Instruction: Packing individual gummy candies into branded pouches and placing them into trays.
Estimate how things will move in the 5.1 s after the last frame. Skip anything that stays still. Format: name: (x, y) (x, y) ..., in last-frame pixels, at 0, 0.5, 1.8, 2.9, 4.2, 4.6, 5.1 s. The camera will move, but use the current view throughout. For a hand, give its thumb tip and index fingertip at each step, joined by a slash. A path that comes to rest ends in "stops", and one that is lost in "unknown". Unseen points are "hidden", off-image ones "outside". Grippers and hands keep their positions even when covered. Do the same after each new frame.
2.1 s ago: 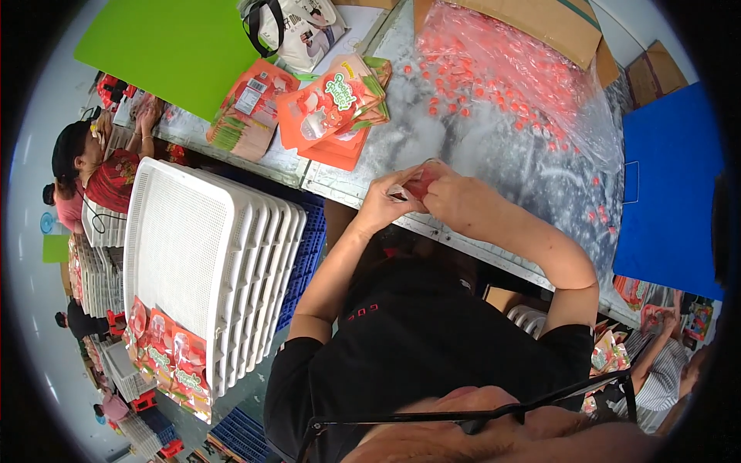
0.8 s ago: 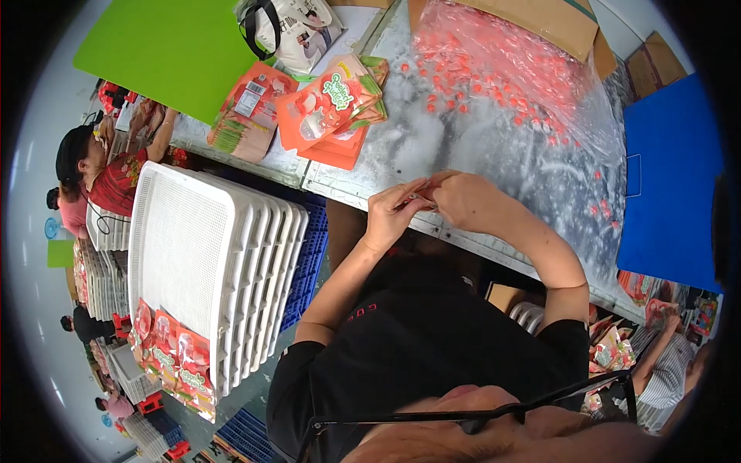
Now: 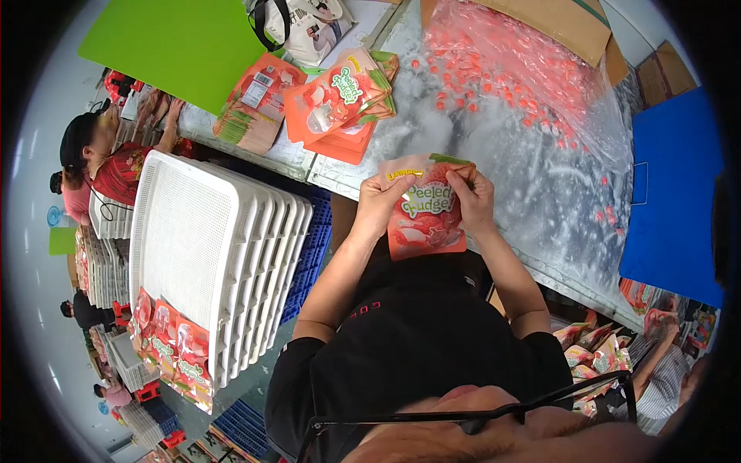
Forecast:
red branded candy pouch: (426, 206) (424, 207) (280, 199) (183, 341) stops
red branded candy pouch: (336, 97) (336, 97) (336, 97) (336, 97) (402, 174) (411, 205) (409, 233)
left hand: (411, 178)/(417, 173) (400, 176)/(412, 176) (227, 221)/(240, 207) (186, 259)/(172, 252) (417, 195)/(412, 200) (435, 243)/(443, 184) (404, 248)/(424, 204)
right hand: (449, 174)/(445, 170) (440, 175)/(434, 169) (459, 95)/(454, 86) (478, 136)/(484, 115) (416, 222)/(414, 210) (418, 232)/(411, 211) (489, 140)/(473, 139)

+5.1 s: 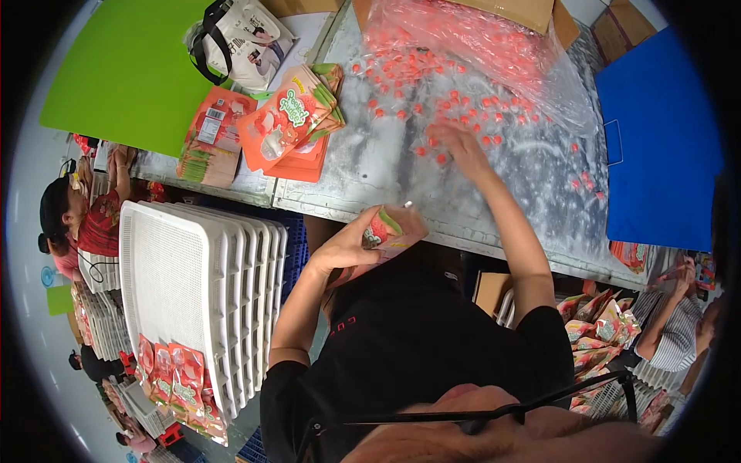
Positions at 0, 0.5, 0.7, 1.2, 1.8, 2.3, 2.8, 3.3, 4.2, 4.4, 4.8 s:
red branded candy pouch: (380, 240) (379, 242) (378, 242) (378, 241) (375, 229) (367, 201) (374, 206) (364, 192) (357, 205) stops
handful of wrapped red gummies: hidden hidden (438, 143) (445, 144) (434, 153) (431, 165) (398, 185) hidden hidden hidden hidden
handful of wrapped red gummies: hidden hidden hidden hidden hidden hidden hidden (403, 104) (424, 161) (422, 161) (410, 167)
left hand: (375, 256)/(388, 208) (378, 261)/(389, 214) (379, 261)/(389, 216) (378, 260)/(388, 216) (379, 246)/(380, 201) (379, 221)/(375, 176) (400, 223)/(386, 172) (378, 206)/(348, 165) (371, 218)/(337, 178) stops
right hand: (444, 132)/(429, 133) (453, 118)/(453, 107) (446, 116)/(448, 104) (441, 153)/(454, 120) (413, 161)/(419, 128) (420, 170)/(420, 162) (394, 168)/(397, 165) (383, 122)/(390, 101) (462, 136)/(450, 122) (434, 144)/(426, 126) (397, 187)/(388, 165)

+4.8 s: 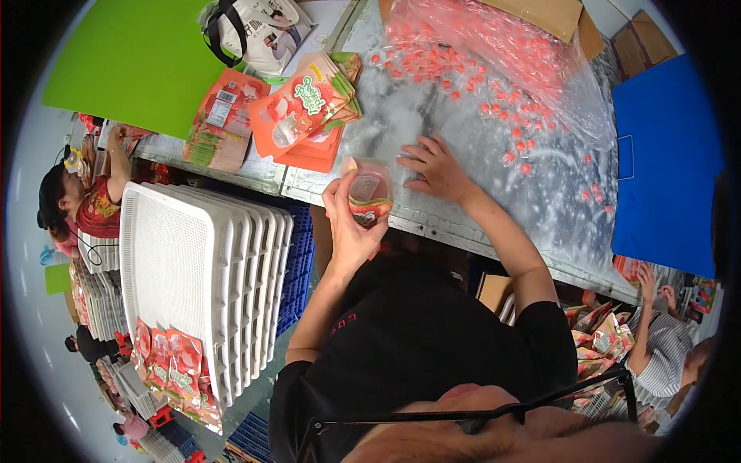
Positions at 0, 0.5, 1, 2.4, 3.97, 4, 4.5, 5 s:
red branded candy pouch: (368, 197) (385, 188) (391, 184) (396, 188) (400, 187) (402, 188) (411, 176) (393, 178)
handful of wrapped red gummies: hidden hidden hidden (472, 176) (466, 165) (471, 160) (445, 163) (401, 175)
left hand: (383, 214)/(352, 170) (405, 210)/(383, 163) (413, 207)/(398, 160) (404, 208)/(383, 162) (412, 206)/(382, 160) (413, 208)/(385, 161) (424, 198)/(406, 150) (423, 197)/(362, 161)
right hand: (409, 183)/(401, 160) (447, 130)/(436, 127) (419, 157)/(416, 148) (501, 163)/(504, 141) (451, 164)/(454, 160) (456, 158)/(459, 155) (457, 142)/(449, 133) (414, 198)/(407, 179)

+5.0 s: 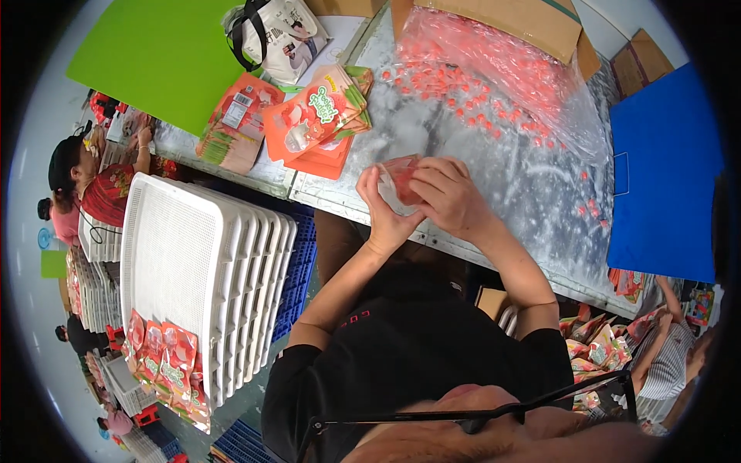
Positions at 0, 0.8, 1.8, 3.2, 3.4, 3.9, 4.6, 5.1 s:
red branded candy pouch: (401, 185) (412, 199) (424, 212) (460, 223) (466, 222) (478, 226) (468, 227) (466, 228)
left hand: (427, 207)/(372, 167) (411, 207)/(413, 186) (395, 191)/(397, 189) (396, 173)/(399, 168) (401, 175)/(403, 172) (415, 173)/(415, 177) (416, 176)/(417, 170) (391, 166)/(401, 172)
right hand: (419, 204)/(414, 186) (409, 220)/(417, 213) (413, 203)/(413, 198) (440, 188)/(434, 180) (447, 185)/(442, 179) (456, 188)/(453, 177) (445, 190)/(441, 177) (455, 187)/(451, 177)

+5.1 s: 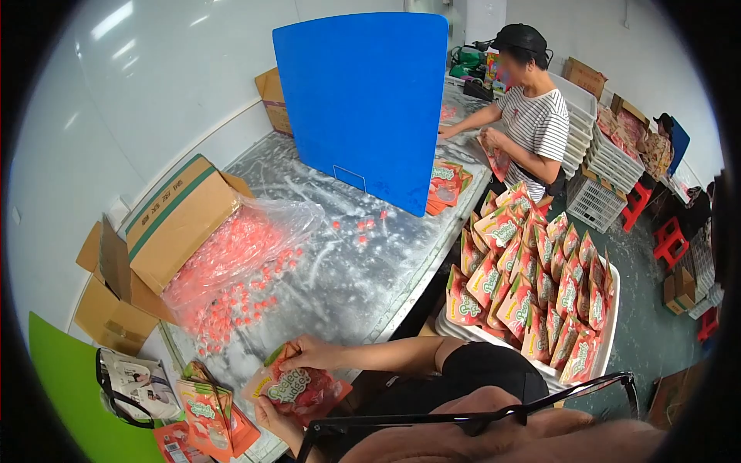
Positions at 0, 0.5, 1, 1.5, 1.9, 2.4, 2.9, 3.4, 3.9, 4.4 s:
red branded candy pouch: (296, 388) (300, 378) (310, 358) (309, 362) (296, 378) hidden hidden hidden hidden hidden
red branded candy pouch: (206, 418) (206, 418) (206, 418) (206, 418) (206, 418) (206, 418) (206, 418) (207, 430) (202, 418) (290, 396)
left hand: (259, 399)/(268, 393) (260, 395)/(273, 391) (276, 371)/(276, 367) (268, 375)/(274, 372) (273, 385)/(282, 376) unknown
right hand: (282, 370)/(276, 368) (289, 358)/(280, 360) (295, 349)/(292, 349) (291, 352)/(287, 355) (292, 344)/(284, 343) (262, 369)/(260, 378) (305, 341)/(304, 344) (309, 323)/(307, 323) (278, 267)/(277, 249) (313, 363)/(292, 359)

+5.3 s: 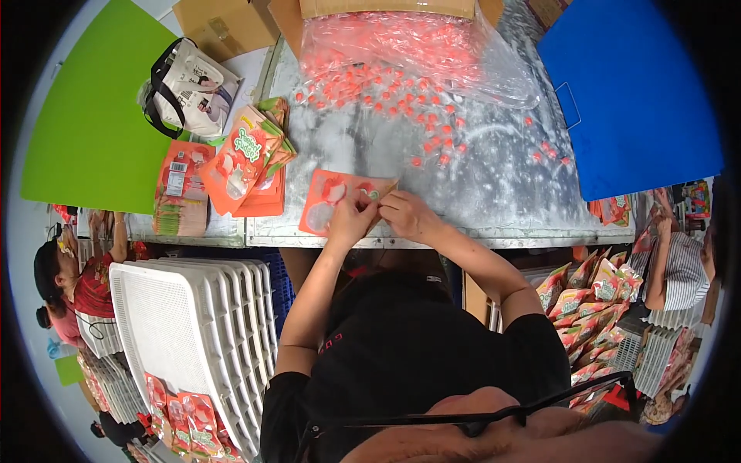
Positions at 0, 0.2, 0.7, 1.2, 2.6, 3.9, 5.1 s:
red branded candy pouch: (345, 204) (350, 204) (347, 212) (350, 213) (360, 241) (347, 219) (366, 209)
handful of wrapped red gummies: hidden hidden hidden (436, 150) (428, 162) (416, 186) (394, 178)
left hand: (374, 206)/(369, 207) (378, 223)/(373, 219) (380, 229)/(370, 230) (381, 231)/(371, 229) (360, 252)/(370, 210) (363, 231)/(358, 189) (393, 222)/(375, 177)
right hand: (386, 219)/(387, 216) (389, 223)/(388, 219) (384, 229)/(384, 224) (381, 231)/(381, 226) (405, 182)/(408, 160) (408, 188)/(407, 177) (391, 166)/(387, 153)

